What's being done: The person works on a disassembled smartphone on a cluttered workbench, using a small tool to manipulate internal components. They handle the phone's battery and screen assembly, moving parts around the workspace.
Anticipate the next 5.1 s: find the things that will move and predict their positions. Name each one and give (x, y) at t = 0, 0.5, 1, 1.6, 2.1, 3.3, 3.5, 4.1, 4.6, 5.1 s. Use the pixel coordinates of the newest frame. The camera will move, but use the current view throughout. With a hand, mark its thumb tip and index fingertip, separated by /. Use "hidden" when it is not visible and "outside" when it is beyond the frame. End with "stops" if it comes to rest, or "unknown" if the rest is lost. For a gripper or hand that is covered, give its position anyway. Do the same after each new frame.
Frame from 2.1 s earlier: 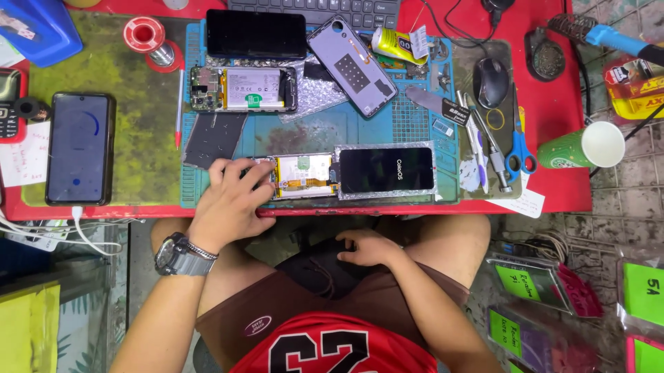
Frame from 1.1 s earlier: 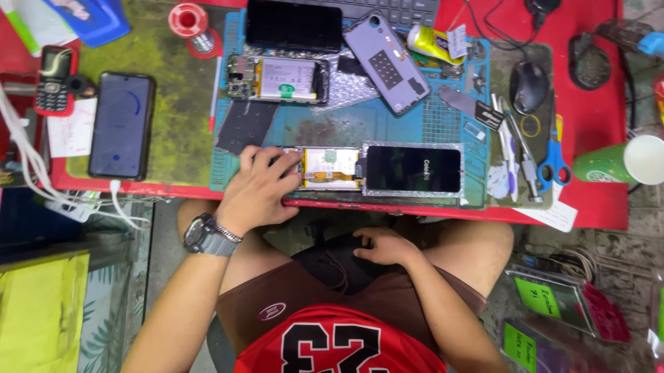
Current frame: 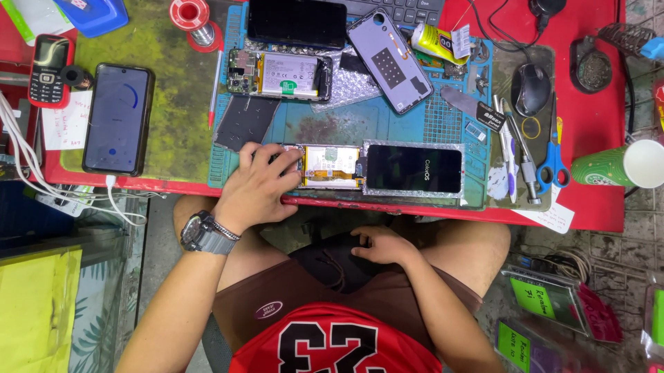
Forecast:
right hand: (354, 250)/(353, 235) (422, 218)/(420, 195) (414, 194)/(412, 163) (408, 251)/(403, 229) (466, 238)/(469, 236) (469, 235)/(469, 236) stops

